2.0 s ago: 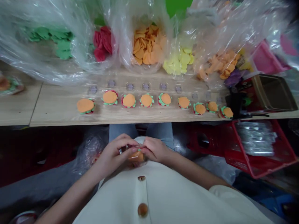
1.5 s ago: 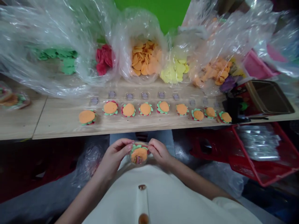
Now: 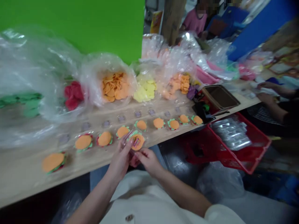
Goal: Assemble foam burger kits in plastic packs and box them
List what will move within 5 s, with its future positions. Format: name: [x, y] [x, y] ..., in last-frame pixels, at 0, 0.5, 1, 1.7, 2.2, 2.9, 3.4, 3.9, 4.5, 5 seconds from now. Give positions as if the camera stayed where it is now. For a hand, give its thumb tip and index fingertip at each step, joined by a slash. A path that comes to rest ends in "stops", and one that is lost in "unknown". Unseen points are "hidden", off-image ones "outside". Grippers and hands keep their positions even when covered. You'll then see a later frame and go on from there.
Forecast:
foam burger in clear plastic pack: [136, 141] [144, 132] [151, 124] [134, 127] [122, 129] [51, 148] [51, 122] [51, 98] outside outside
right hand: [133, 155]/[130, 162] [217, 111]/[216, 114] [216, 119]/[215, 122] [145, 137]/[151, 120] [137, 140]/[141, 129] unknown

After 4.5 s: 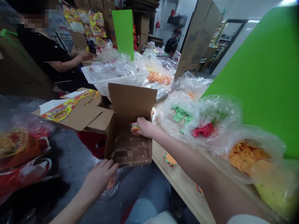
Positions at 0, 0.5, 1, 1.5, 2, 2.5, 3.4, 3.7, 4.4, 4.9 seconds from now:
foam burger in clear plastic pack: [136, 128] [153, 111] stops
cardboard burger display box: [131, 134] [125, 132] [126, 129] [115, 127] [126, 128] [127, 127] [134, 119] [144, 112] [148, 105] [152, 109]
foam burger in clear plastic pack: hidden hidden [153, 106] [141, 109] [120, 125] [119, 126] [143, 111] stops
foam burger in clear plastic pack: [150, 115] [150, 115] [150, 115] [150, 115] [150, 115] [150, 115] [164, 101] [137, 118] [144, 119] [144, 119]
left hand: [109, 170]/[116, 171] [106, 168]/[116, 166] [107, 165]/[116, 164] [102, 166]/[112, 164] [109, 164]/[119, 162] [110, 164]/[119, 161] [120, 148]/[126, 148] [134, 136]/[139, 135] [148, 135]/[150, 129] [171, 148]/[167, 150]
right hand: [138, 131]/[138, 123] [145, 105]/[145, 106] [151, 110]/[155, 101] [134, 118]/[144, 101] [123, 127]/[120, 121] [116, 129]/[116, 128] [158, 108]/[165, 96] [142, 123]/[136, 113] [203, 158]/[198, 150] [206, 210]/[198, 201]

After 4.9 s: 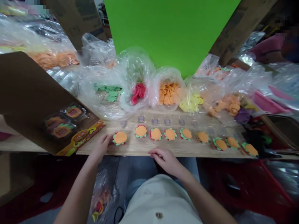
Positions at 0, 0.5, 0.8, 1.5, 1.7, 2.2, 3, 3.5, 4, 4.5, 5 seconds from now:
foam burger in clear plastic pack: [120, 138] [131, 149] [147, 152] [168, 172] [169, 164] [171, 150] [178, 144] [176, 151] [180, 148] [178, 174] [175, 204]
left hand: [113, 135]/[113, 138] [126, 145]/[125, 148] [142, 149]/[142, 147] [166, 162]/[163, 164] [165, 156]/[163, 158] [176, 150]/[171, 139] [180, 147]/[175, 137] [176, 141]/[175, 138] [177, 148]/[174, 145] [176, 163]/[176, 162] [175, 193]/[181, 193]
right hand: [153, 155]/[148, 154] [137, 153]/[131, 138] [156, 168]/[152, 149] [170, 151]/[171, 161] [175, 147]/[175, 156] [183, 135]/[181, 145] [196, 140]/[189, 147] [189, 138]/[190, 146] [198, 139]/[194, 147] [189, 164]/[191, 169] [185, 199]/[187, 202]

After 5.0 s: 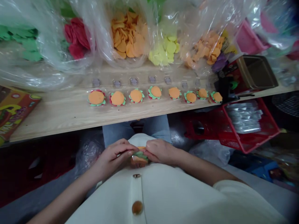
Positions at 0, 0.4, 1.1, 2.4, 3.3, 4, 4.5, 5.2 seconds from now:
foam burger in clear plastic pack: [139, 158] [140, 128] [179, 92] [173, 90] [147, 88] outside outside outside
foam burger in clear plastic pack: [97, 98] [97, 98] [97, 98] [97, 98] [97, 98] [97, 98] [97, 98] [84, 106]
left hand: [132, 152]/[140, 151] [132, 125]/[132, 122] [194, 89]/[193, 87] [188, 84]/[185, 84] [151, 86]/[147, 83] outside outside [71, 107]/[74, 110]
right hand: [144, 154]/[148, 154] [149, 131]/[147, 133] [244, 94]/[237, 97] [188, 101]/[196, 89] [152, 98]/[148, 101] [118, 130]/[118, 132] [114, 128]/[113, 131] [89, 111]/[74, 105]

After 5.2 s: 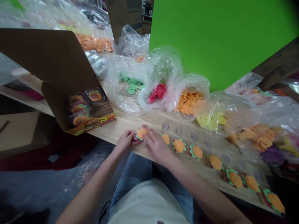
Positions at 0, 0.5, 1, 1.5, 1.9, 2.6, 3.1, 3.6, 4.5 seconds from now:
foam burger in clear plastic pack: [142, 134] [146, 155] [146, 159] [158, 148] [162, 151] [154, 201] [153, 203] [153, 210] [163, 208]
left hand: [137, 132]/[136, 134] [137, 150]/[137, 151] [146, 166]/[148, 151] [163, 153]/[158, 139] [168, 158]/[158, 143] [161, 191]/[161, 192] [159, 198]/[164, 195] [164, 201]/[166, 203] [171, 200]/[170, 199]
right hand: [148, 143]/[143, 134] [142, 137]/[146, 145] [140, 136]/[146, 147] [169, 132]/[167, 143] [178, 149]/[171, 153] [167, 201]/[169, 203] [164, 199]/[167, 202] [162, 206]/[163, 210] [173, 208]/[173, 208]

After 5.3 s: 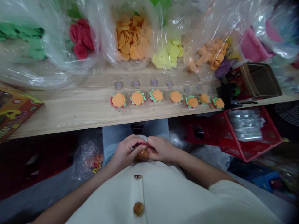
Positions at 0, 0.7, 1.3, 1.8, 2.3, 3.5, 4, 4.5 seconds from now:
foam burger in clear plastic pack: [143, 154] [155, 114] [188, 93] [196, 98] [193, 92] [150, 96] [35, 116] [27, 114]
left hand: [144, 146]/[146, 145] [152, 109]/[157, 107] [190, 87]/[190, 87] [200, 94]/[195, 91] [191, 84]/[195, 84] [147, 88]/[154, 89] [19, 113]/[22, 119] [106, 105]/[107, 107]
right hand: [149, 150]/[150, 149] [160, 123]/[155, 127] [252, 101]/[247, 101] [251, 104]/[246, 106] [206, 110]/[205, 102] [147, 111]/[143, 112] [131, 88]/[130, 89] [108, 78]/[109, 79]

